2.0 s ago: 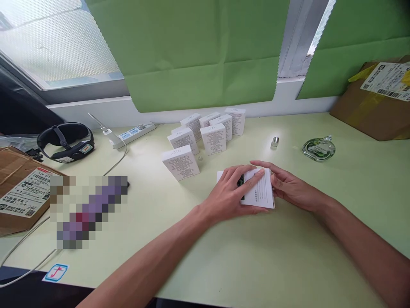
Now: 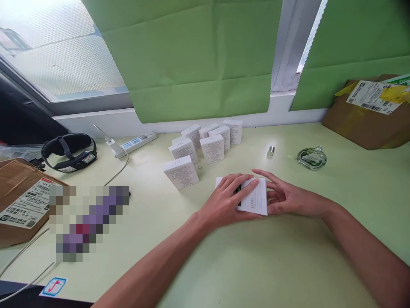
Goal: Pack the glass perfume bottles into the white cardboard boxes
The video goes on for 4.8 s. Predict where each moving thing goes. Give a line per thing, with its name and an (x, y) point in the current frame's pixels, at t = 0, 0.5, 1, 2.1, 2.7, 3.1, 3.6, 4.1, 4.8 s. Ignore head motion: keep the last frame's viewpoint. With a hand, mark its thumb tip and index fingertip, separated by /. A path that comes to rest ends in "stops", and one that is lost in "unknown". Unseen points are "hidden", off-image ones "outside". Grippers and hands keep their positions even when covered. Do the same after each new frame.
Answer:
white perfume box with flower picture: (242, 195) (242, 175) (242, 169) (254, 159) stops
round glass perfume bottle: (311, 157) (311, 157) (312, 158) (255, 173) (250, 178) (246, 184) (245, 186) stops
small spray nozzle: (200, 169) (200, 169) (200, 169) hidden hidden hidden hidden (236, 171) hidden
left hand: (261, 218)/(261, 182) (232, 191)/(252, 189) (239, 188)/(244, 176) (222, 177)/(219, 165) (216, 179)/(218, 165) (218, 179)/(222, 167) (217, 177)/(223, 170) (237, 176)/(235, 164) (245, 184)/(245, 168)
right hand: (268, 207)/(255, 169) (315, 152)/(312, 154) (303, 162)/(314, 159) (259, 178)/(258, 167) (254, 184)/(252, 173) (250, 188)/(247, 178) (248, 191)/(245, 182) (256, 187)/(256, 175) (254, 186)/(249, 182)

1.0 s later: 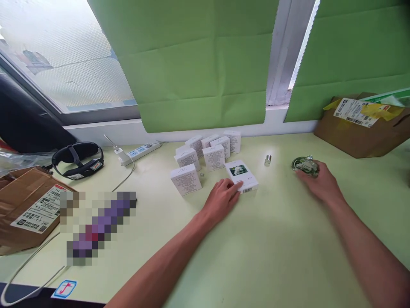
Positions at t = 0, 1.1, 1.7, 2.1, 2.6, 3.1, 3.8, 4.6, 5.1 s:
white perfume box with flower picture: (242, 176) (252, 167) stops
round glass perfume bottle: (305, 166) (254, 179) (249, 184) (246, 190) (244, 192) (243, 194) (243, 194) (245, 197) (247, 201)
small spray nozzle: (204, 177) hidden hidden hidden hidden (236, 178) hidden hidden hidden
left hand: (239, 194)/(244, 183) (223, 184)/(221, 172) (217, 185)/(219, 172) (219, 185)/(223, 175) (219, 184)/(224, 177) (237, 182)/(235, 171) (245, 190)/(244, 176) (246, 210)/(254, 185) (252, 214)/(258, 187)
right hand: (297, 169)/(307, 167) (257, 184)/(257, 174) (253, 190)/(251, 180) (249, 194)/(246, 185) (248, 197)/(244, 188) (255, 193)/(254, 182) (253, 191)/(248, 188) (249, 192)/(250, 187) (247, 193)/(248, 190)

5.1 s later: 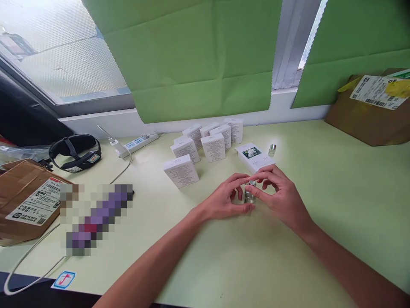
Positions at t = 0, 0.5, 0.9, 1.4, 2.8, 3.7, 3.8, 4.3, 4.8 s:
small spray nozzle: hidden hidden hidden hidden (256, 177) (250, 184) (251, 183) hidden hidden
left hand: (254, 207)/(261, 179) (255, 210)/(260, 182) (255, 209)/(260, 181) (244, 189)/(244, 172) (252, 201)/(250, 174) (248, 197)/(249, 179) (247, 194)/(249, 180) (253, 191)/(257, 184) (249, 188)/(257, 185)
right hand: (248, 185)/(250, 182) (250, 185)/(251, 180) (248, 186)/(249, 182) (254, 184)/(253, 175) (261, 184)/(259, 184) (252, 188)/(250, 180) (252, 189)/(251, 180) (251, 200)/(247, 180) (249, 198)/(244, 190)

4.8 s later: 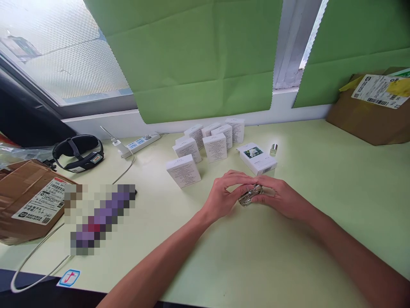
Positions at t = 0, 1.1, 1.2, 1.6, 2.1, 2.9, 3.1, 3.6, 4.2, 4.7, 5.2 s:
round glass perfume bottle: (250, 195) (240, 186) (240, 186) (239, 187) (239, 188) (239, 187) (240, 188) (241, 184) (240, 180) stops
silver bottle cap: (274, 150) (274, 150) (274, 150) (274, 150) (274, 150) (274, 150) (273, 148) (282, 139) (242, 158) (245, 161) (243, 163)
left hand: (251, 187)/(259, 184) (245, 180)/(242, 167) (243, 179)/(242, 167) (237, 182)/(246, 172) (247, 189)/(245, 174) (243, 192)/(240, 176) (243, 193)/(238, 184) (245, 189)/(242, 179) (243, 184)/(241, 172) stops
right hand: (251, 197)/(246, 189) (248, 194)/(244, 170) (250, 194)/(240, 175) (250, 193)/(239, 178) (250, 193)/(237, 179) (286, 150)/(277, 143) (276, 152)/(270, 153) (278, 142)/(277, 138) (247, 162)/(241, 160) (241, 170)/(237, 174) (242, 172)/(235, 170)

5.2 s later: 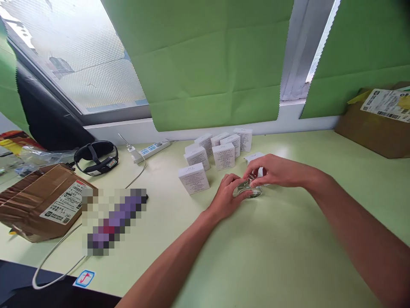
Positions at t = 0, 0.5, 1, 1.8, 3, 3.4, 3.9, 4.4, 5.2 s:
white perfume box with flower picture: (259, 163) (270, 167) (301, 138) (277, 193) (259, 205) stops
round glass perfume bottle: (247, 189) (246, 178) (262, 157) stops
silver bottle cap: (254, 174) (248, 168) (263, 147) stops
white cardboard box liner: hidden hidden hidden hidden (159, 132) (260, 121) (273, 173) (257, 181) (257, 210)
left hand: (252, 194)/(251, 182) (247, 179)/(246, 171) (265, 159)/(261, 152) (194, 152)/(189, 146) (159, 121)/(150, 115) (244, 125)/(239, 95) (257, 186)/(255, 159) (239, 179)/(235, 166) (238, 184)/(250, 178)
right hand: (252, 182)/(245, 180) (262, 169)/(274, 149) (304, 134)/(294, 127) (275, 189)/(268, 172) (263, 189)/(262, 175) (291, 167)/(265, 171) (275, 182)/(266, 171) (274, 181)/(265, 168) (268, 186)/(257, 176)

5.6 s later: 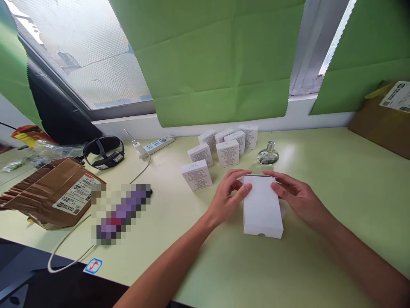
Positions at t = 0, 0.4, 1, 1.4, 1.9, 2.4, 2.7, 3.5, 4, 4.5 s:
white perfume box with flower picture: (263, 204) (263, 204) (263, 204) (263, 204) (263, 204) (263, 204) (263, 204) (256, 188) (256, 189) (260, 191)
white cardboard box liner: (262, 205) (261, 202) (261, 202) (260, 206) (276, 200) (277, 186) (284, 165) (258, 155) (254, 154) (254, 151)
left hand: (249, 184)/(252, 174) (247, 184)/(248, 166) (250, 186)/(248, 177) (251, 187)/(250, 179) (252, 190)/(251, 167) (250, 185)/(252, 170) (245, 179)/(241, 168) (250, 188)/(246, 173) (252, 191)/(244, 169) (254, 193)/(246, 171)
right hand: (271, 185)/(263, 174) (274, 182)/(265, 169) (271, 188)/(263, 170) (269, 191)/(261, 174) (278, 176)/(266, 170) (279, 181)/(269, 166) (280, 179)/(278, 175) (268, 172)/(253, 152) (263, 167)/(249, 150) (264, 161)/(256, 148)

